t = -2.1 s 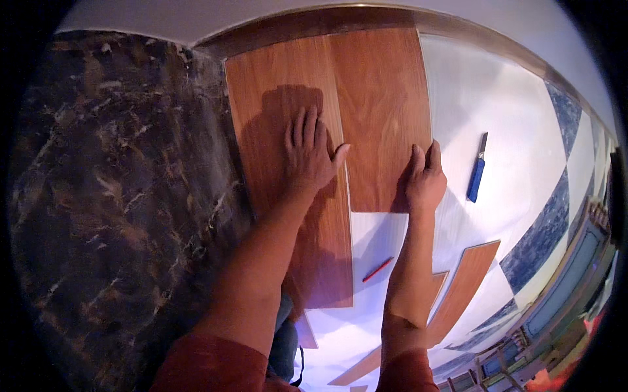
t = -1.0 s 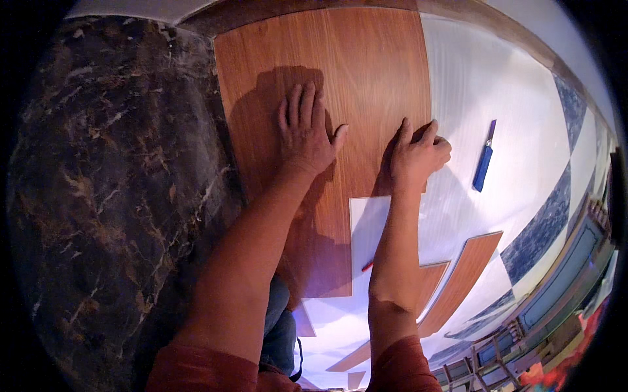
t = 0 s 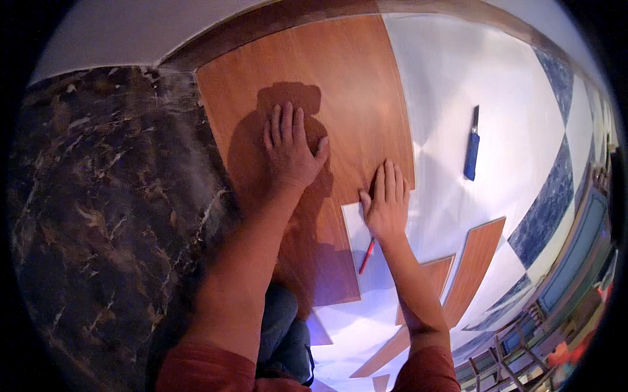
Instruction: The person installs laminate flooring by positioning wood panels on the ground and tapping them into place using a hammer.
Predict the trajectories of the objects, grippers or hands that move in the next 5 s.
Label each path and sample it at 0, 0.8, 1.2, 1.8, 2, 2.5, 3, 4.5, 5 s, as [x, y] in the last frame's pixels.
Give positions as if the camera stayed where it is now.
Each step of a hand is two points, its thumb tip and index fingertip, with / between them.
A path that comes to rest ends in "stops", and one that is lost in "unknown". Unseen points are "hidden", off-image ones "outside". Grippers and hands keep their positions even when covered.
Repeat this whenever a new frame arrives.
red pencil: [367, 256] [367, 256] [367, 256] [367, 256] [367, 256] [367, 256] [367, 256] [372, 265] [298, 359]
left hand: [322, 139]/[298, 107] [321, 139]/[299, 109] [320, 139]/[299, 109] [326, 142]/[302, 113] [323, 140]/[301, 111] [319, 138]/[314, 111] [319, 138]/[319, 113] [309, 127]/[310, 104] [316, 110]/[314, 90]
right hand: [364, 174]/[386, 151] [348, 164]/[356, 139] [389, 90]/[401, 78] [378, 34]/[390, 34] [372, 34]/[391, 35] [377, 101]/[401, 85] [350, 137]/[365, 112] [363, 262]/[369, 260] [301, 354]/[307, 349]

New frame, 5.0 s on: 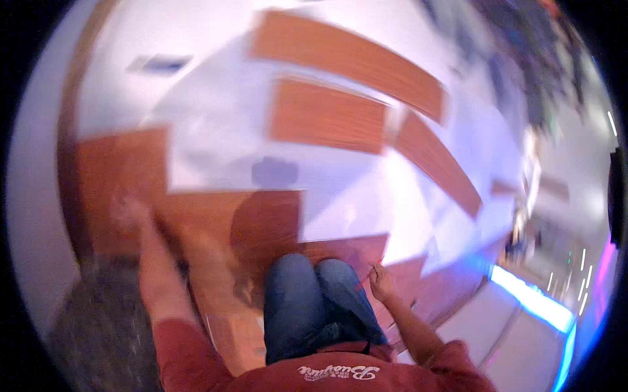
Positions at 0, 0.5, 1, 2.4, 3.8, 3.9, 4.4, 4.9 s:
red pencil: [367, 279] [358, 340] [345, 331] [349, 328] [426, 338] [424, 334] [414, 323] [382, 340]
medium-length wood laminate plank: hidden [357, 305] [357, 305] [366, 295] [420, 308] [409, 313] [346, 237] [327, 67]
left hand: [134, 191]/[122, 190] [216, 229]/[204, 213] [234, 259]/[232, 251] [286, 273]/[279, 273] [385, 332]/[388, 319] [387, 337]/[390, 325] [322, 263]/[323, 258] [327, 75]/[324, 75]
right hand: [370, 271]/[369, 261] [355, 340]/[356, 339] [339, 331]/[338, 331] [344, 320]/[348, 322] [427, 337]/[421, 336] [427, 331]/[422, 330] [410, 319]/[413, 314] [378, 338]/[381, 336]

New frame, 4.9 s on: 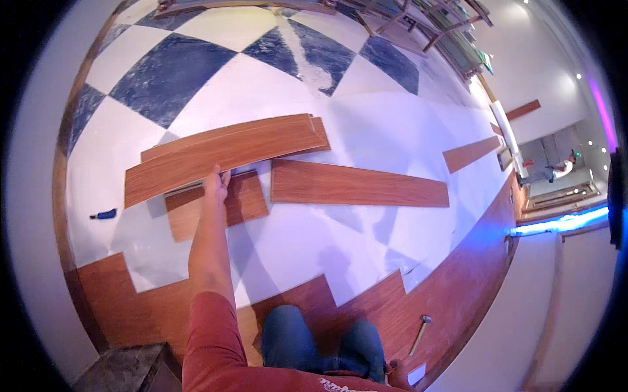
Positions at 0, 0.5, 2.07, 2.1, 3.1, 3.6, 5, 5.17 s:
red pencil: [390, 367] hidden [390, 380] stops
medium-length wood laminate plank: [221, 155] [247, 132] stops
claw hammer: [420, 333] [420, 333] [422, 327] [423, 327] [472, 252] [476, 250] [491, 234] [491, 233]
left hand: [217, 164]/[218, 164] [237, 228]/[240, 234] [402, 246]/[400, 238] [407, 246]/[404, 237] [426, 241]/[426, 232] [435, 231]/[432, 222] [459, 224]/[461, 215] [459, 226]/[461, 217]
right hand: [383, 367]/[389, 363] [412, 384]/[412, 386] [409, 335]/[414, 334] [409, 333]/[415, 332] [465, 244]/[467, 244] [464, 245]/[467, 245] [482, 234]/[485, 234] [481, 235]/[485, 235]

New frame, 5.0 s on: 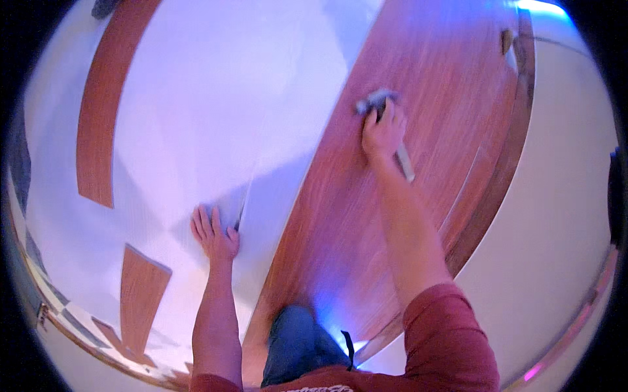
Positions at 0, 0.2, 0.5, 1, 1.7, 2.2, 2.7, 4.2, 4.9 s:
claw hammer: [391, 132] [393, 126] [390, 122] [394, 115] [388, 110] [374, 165] stops
long wood laminate plank: [138, 306] [138, 306] [138, 306] [138, 306] [138, 306] [138, 306] [132, 307] [135, 302] [105, 292]
left hand: [228, 225]/[212, 206] [230, 227]/[215, 208] [238, 230]/[222, 211] [247, 227]/[232, 205] [245, 235]/[235, 216] [176, 301]/[171, 302] [178, 297]/[173, 298] [184, 303]/[176, 305] [183, 297]/[176, 299]
right hand: [373, 112]/[388, 100] [375, 113]/[390, 101] [383, 115]/[396, 102] [391, 110]/[405, 98] [383, 107]/[400, 92] [252, 211]/[247, 194] [161, 220]/[170, 210] [147, 248]/[162, 233] [76, 206]/[85, 190]

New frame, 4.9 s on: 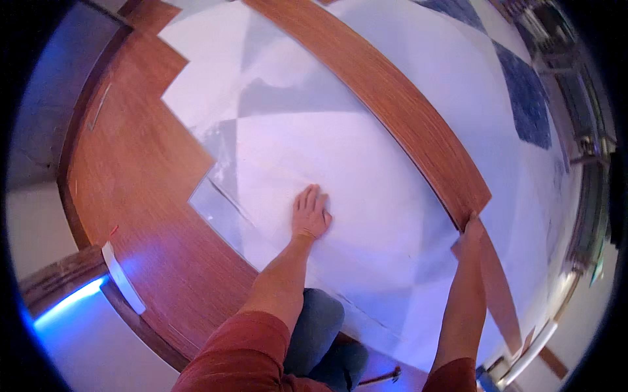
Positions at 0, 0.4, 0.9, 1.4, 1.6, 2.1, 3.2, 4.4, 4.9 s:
long wood laminate plank: [388, 93] [378, 89] [382, 94] [440, 206] [402, 176] [351, 215] [254, 169] [273, 159] [269, 152]
left hand: [324, 211]/[322, 194] [323, 213]/[323, 196] [316, 205]/[317, 188] [323, 205]/[322, 188] [327, 207]/[324, 191] [326, 235]/[338, 226] [235, 261]/[246, 254] [266, 260]/[272, 255] [269, 258]/[276, 255]
right hand: [474, 210]/[467, 214] [445, 207]/[450, 209] [428, 195]/[448, 212] [452, 214]/[447, 218] [418, 251]/[425, 239] [387, 310]/[385, 304] [390, 318]/[388, 317] [398, 388]/[407, 366] [346, 324]/[346, 318]

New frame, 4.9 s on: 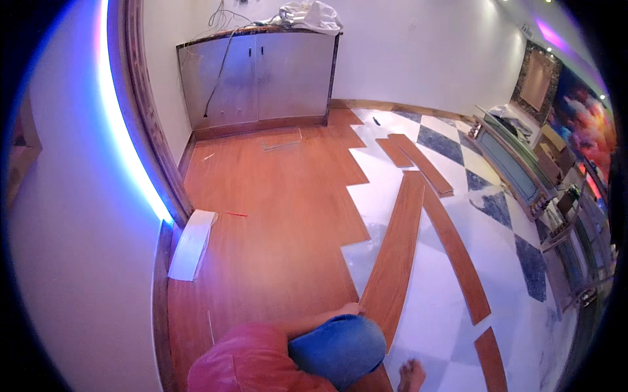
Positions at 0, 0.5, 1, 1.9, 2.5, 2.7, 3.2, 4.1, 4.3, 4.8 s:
long wood laminate plank: [397, 250] [399, 251] [403, 264] [404, 311] [392, 327] [387, 326] [384, 322] stops
left hand: [366, 308]/[367, 311] [367, 311]/[367, 312] [369, 324]/[372, 323] [395, 303]/[398, 307] [356, 283]/[356, 290] [354, 284]/[352, 293] [350, 283]/[350, 290] [351, 281]/[349, 290] stops
right hand: [415, 356]/[412, 356] [405, 375]/[401, 376] [401, 329]/[399, 337] outside [444, 381]/outside [441, 383]/outside [441, 378]/[442, 389] stops

